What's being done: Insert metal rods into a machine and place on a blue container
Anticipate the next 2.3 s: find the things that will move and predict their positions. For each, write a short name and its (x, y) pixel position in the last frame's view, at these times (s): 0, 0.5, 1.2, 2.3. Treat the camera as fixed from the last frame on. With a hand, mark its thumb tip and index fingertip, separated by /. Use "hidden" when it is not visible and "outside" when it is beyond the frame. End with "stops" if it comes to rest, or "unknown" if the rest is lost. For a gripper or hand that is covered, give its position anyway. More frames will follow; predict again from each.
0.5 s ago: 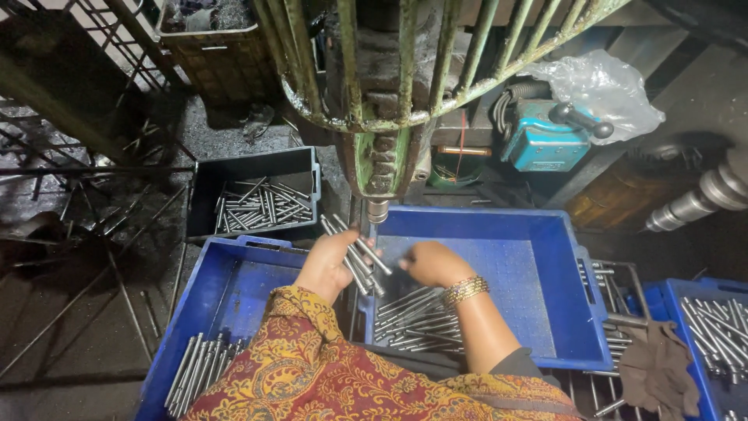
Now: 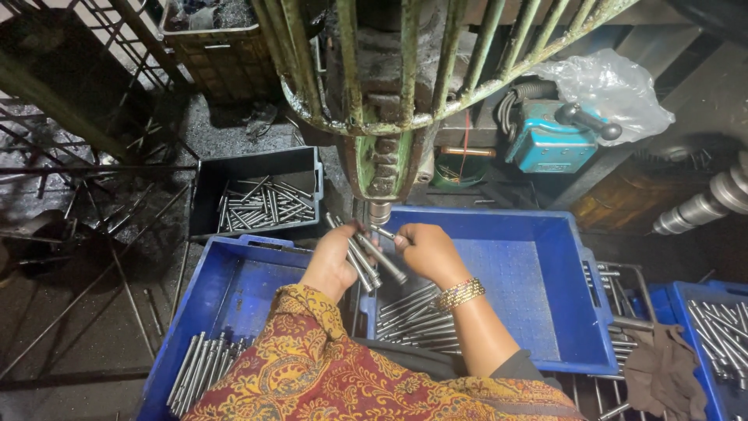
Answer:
left hand: (359, 222)/(363, 228) (376, 227)/(369, 230) (379, 228)/(370, 231) (377, 218)/(369, 223)

